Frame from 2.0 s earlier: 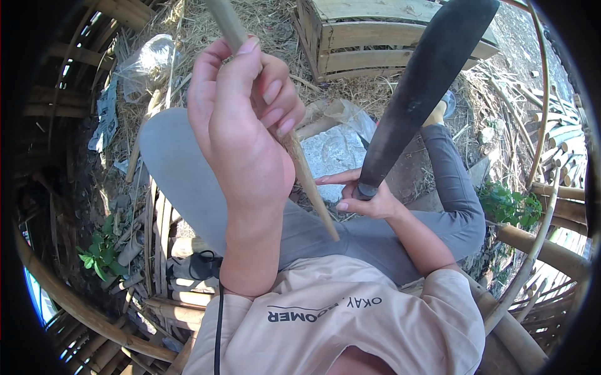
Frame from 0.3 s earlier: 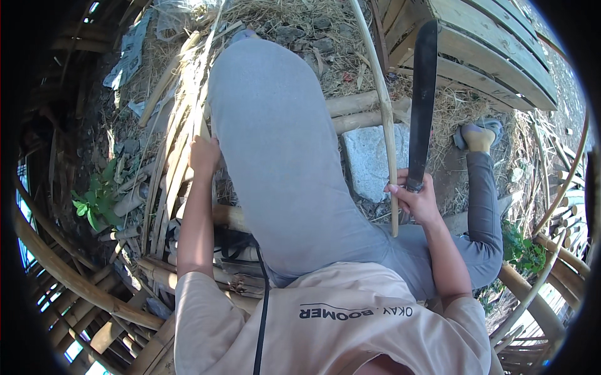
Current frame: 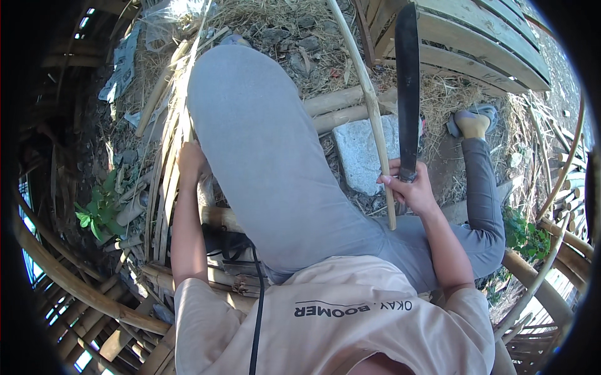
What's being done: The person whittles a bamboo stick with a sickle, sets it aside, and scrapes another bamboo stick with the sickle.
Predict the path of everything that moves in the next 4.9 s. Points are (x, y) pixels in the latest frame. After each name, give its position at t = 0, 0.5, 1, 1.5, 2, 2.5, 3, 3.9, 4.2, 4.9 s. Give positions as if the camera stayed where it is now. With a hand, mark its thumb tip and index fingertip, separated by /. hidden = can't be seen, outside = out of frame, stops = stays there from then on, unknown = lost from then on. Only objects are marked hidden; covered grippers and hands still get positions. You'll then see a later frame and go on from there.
dark-bladed sickle (machete): (408, 94) (411, 96) (396, 96) (396, 95) (386, 94) (391, 97) (388, 98) stops
short pale bamboo stick: (372, 101) (376, 103) (364, 106) (367, 106) (361, 113) (366, 115) (363, 119) stops
long thin bamboo strip: (193, 56) (193, 56) (195, 45) (144, 17) (76, 236) (63, 238) (52, 235) hidden hidden hidden
left hand: (199, 141)/(199, 148) (189, 139)/(185, 143) (186, 130)/(183, 135) (167, 150)/(174, 167) (156, 137)/(171, 143) (87, 92)/(111, 82) (81, 107)/(103, 98) unknown

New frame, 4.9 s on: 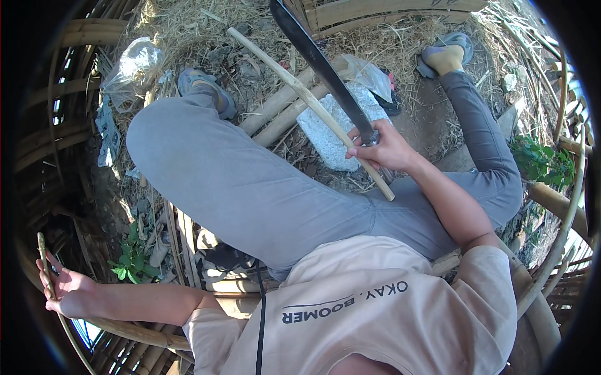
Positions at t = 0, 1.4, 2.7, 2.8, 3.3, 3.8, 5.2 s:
dark-bladed sickle (machete): (326, 72) (325, 72) (327, 63) (325, 62) (325, 51) (304, 34) (334, 64)
short pale bamboo stick: (313, 103) (313, 105) (306, 93) (305, 93) (307, 81) (266, 73) (334, 108)
long thin bamboo strip: (68, 332) (104, 328) hidden hidden hidden hidden hidden
left hand: (53, 307)/(49, 281) (85, 309)/(73, 285) (310, 138)/(277, 103) (322, 142)/(302, 113) (352, 150)/(354, 140) (320, 138)/(324, 135) (323, 137)/(332, 154)
right hand: (351, 152)/(349, 145) (351, 152)/(349, 145) (350, 154)/(349, 143) (349, 155)/(347, 143) (350, 154)/(346, 141) (355, 157)/(350, 138) (403, 100)/(417, 99)

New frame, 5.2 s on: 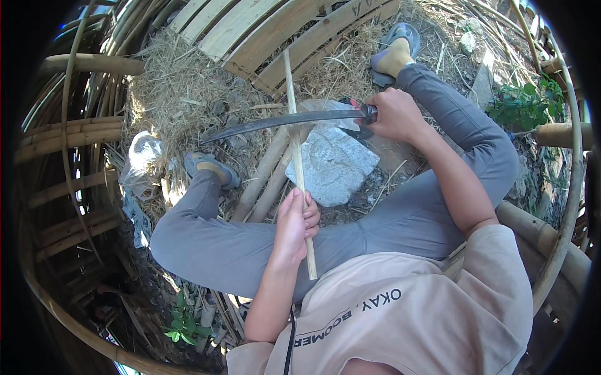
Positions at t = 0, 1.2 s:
dark-bladed sickle (machete): (289, 119) (270, 115)
short pale bamboo stick: (298, 159) (274, 152)
left hand: (298, 187)/(309, 198) (279, 186)/(279, 191)
right hand: (359, 123)/(373, 115) (335, 124)/(354, 114)

